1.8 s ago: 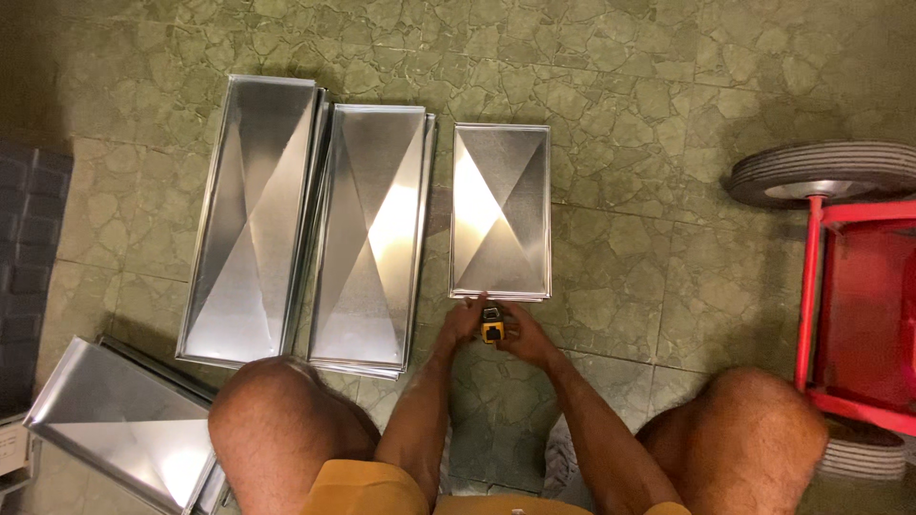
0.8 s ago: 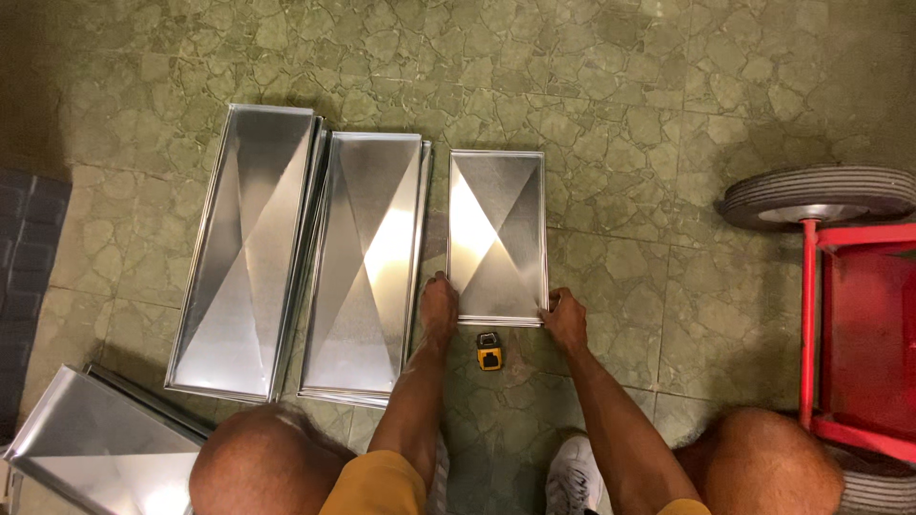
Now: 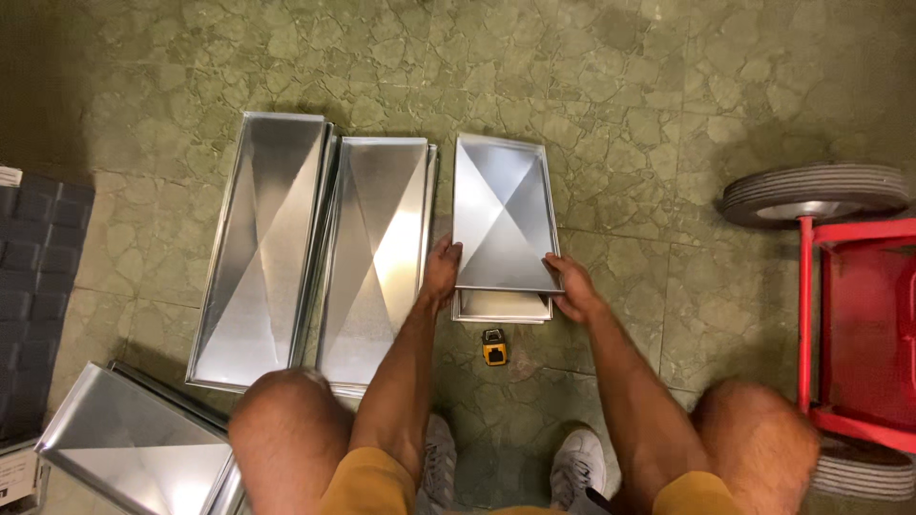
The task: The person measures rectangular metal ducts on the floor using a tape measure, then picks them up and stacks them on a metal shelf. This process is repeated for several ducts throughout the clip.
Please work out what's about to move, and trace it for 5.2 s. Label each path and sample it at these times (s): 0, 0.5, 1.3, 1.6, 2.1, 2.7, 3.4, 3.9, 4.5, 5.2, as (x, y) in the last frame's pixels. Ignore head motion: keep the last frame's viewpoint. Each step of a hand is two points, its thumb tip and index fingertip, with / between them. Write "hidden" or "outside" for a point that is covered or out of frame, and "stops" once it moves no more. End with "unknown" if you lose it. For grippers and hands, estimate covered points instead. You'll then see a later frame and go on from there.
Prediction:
short rectangular metal duct cap: (504, 212) (529, 216) hidden hidden hidden hidden hidden hidden hidden hidden
left hand: (459, 244)/(460, 234) (459, 261)/(457, 250) outside unknown
right hand: (547, 254)/(543, 254) (607, 248)/(583, 245) unknown

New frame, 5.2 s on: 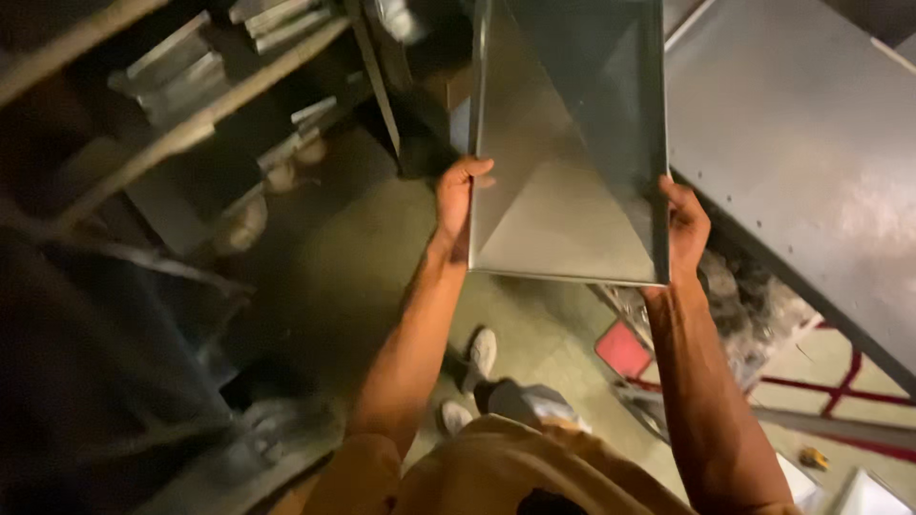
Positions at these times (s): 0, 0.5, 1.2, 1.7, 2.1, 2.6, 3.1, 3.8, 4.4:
short rectangular metal duct cap: (570, 136) (600, 63) outside outside outside outside outside outside outside
left hand: (499, 174)/(500, 178) (525, 105)/(531, 93) outside outside outside outside outside outside outside
right hand: (666, 190)/(651, 175) (678, 107)/(676, 79) (665, 36)/(667, 24) (682, 4)/(696, 6) (679, 3)/(689, 6) (674, 4)/(688, 10) outside/(690, 4) (678, 4)/(698, 8) (663, 25)/(682, 21)

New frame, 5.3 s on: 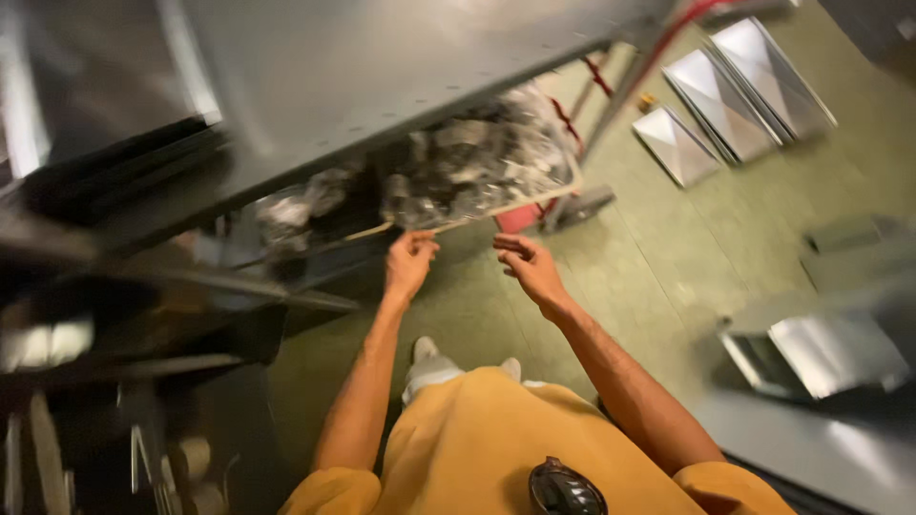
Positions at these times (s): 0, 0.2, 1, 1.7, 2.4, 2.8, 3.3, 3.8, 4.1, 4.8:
left hand: (430, 245)/(434, 236) (491, 266)/(493, 258) (616, 216)/(617, 221) (730, 173)/(730, 180) (776, 107)/(775, 116) (785, 82)/(783, 92) (775, 51)/(774, 60) (757, 0)/(756, 10) outside/(745, 5) outside
right hand: (499, 254)/(495, 237) (560, 284)/(558, 270) (716, 276)/(714, 274) (822, 208)/(815, 208) (866, 133)/(858, 140) (865, 129)/(857, 134) (835, 95)/(826, 101) (792, 38)/(789, 46) (763, 49)/(760, 59) (728, 12)/(721, 24)

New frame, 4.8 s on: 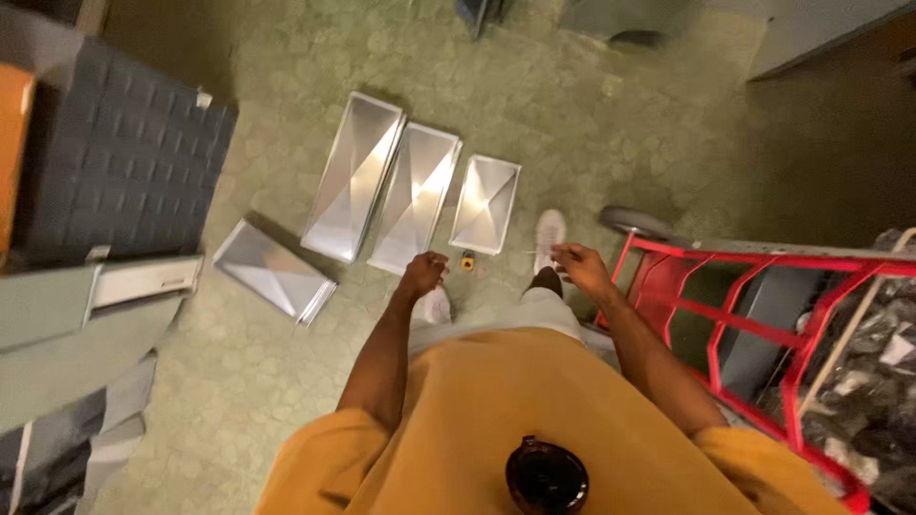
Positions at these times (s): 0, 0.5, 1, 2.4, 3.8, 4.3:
yellow and black tape measure: (468, 260) (468, 260) (468, 260) (491, 260) (487, 278) (488, 278)
left hand: (443, 264)/(447, 262) (458, 300)/(460, 301) (467, 280)/(469, 277) (490, 235)/(488, 235) stops
right hand: (552, 251)/(551, 249) (530, 336)/(527, 325) (497, 306)/(497, 295) (479, 255)/(487, 246) (480, 273)/(489, 270) (479, 274)/(488, 269)

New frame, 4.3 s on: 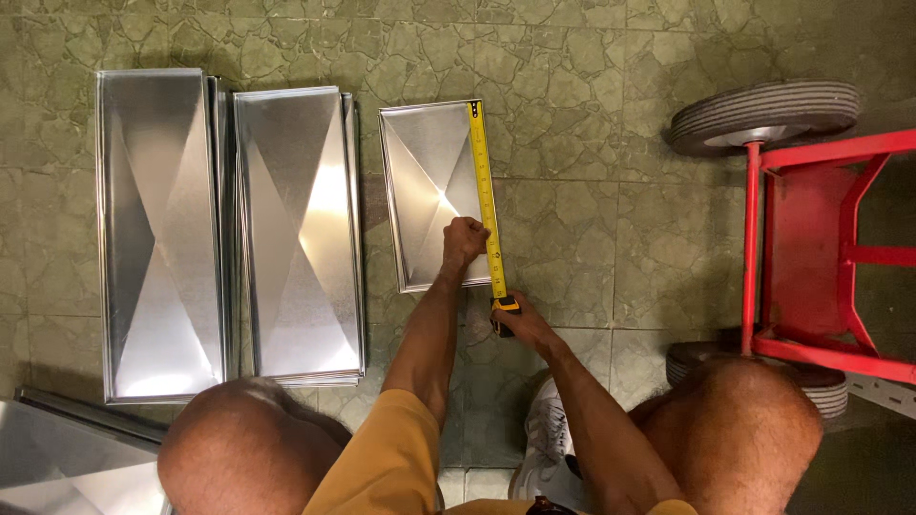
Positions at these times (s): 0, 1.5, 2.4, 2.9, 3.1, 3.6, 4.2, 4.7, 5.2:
yellow and black tape measure: (504, 312) (492, 319) (474, 307) (474, 307) (474, 307) (474, 307) (474, 307) hidden hidden
short rectangular metal duct cap: (439, 195) (439, 195) (445, 186) (444, 183) (450, 185) outside hidden hidden hidden
left hand: (488, 231)/(486, 231) (483, 283)/(481, 289) (411, 253)/(404, 252) (391, 220)/(390, 209) (382, 224)/(381, 210) (95, 255)/(168, 105) unknown
right hand: (487, 311)/(498, 294) (483, 344)/(489, 296) (492, 242)/(500, 234) (501, 225)/(500, 233) (516, 250)/(517, 257) unknown

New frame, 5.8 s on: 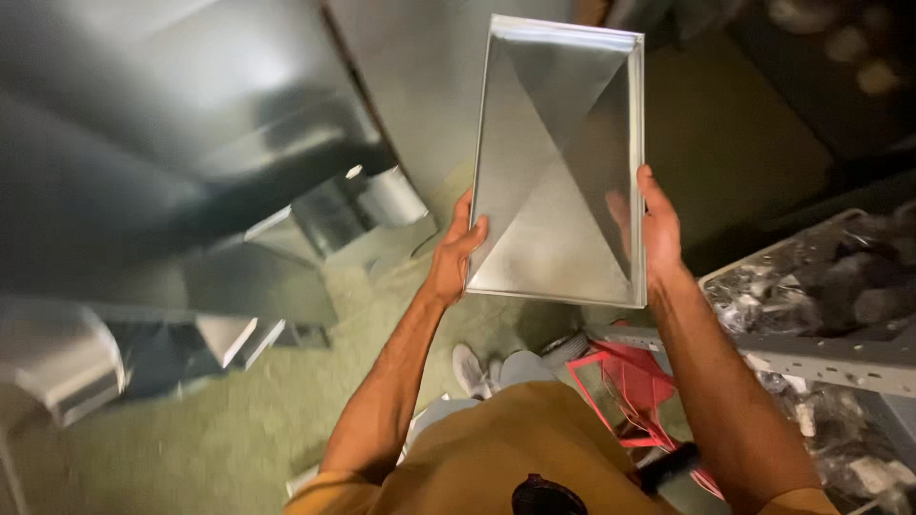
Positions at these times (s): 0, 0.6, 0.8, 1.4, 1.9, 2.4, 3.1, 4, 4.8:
short rectangular metal duct cap: (560, 159) (680, 57) (742, 23) outside outside outside outside outside outside
left hand: (478, 213)/(474, 183) (596, 74)/(601, 53) (649, 35)/(655, 16) outside outside outside outside outside outside
right hand: (644, 170)/(636, 165) (745, 97)/(730, 101) (798, 64)/(777, 77) outside outside outside outside outside outside

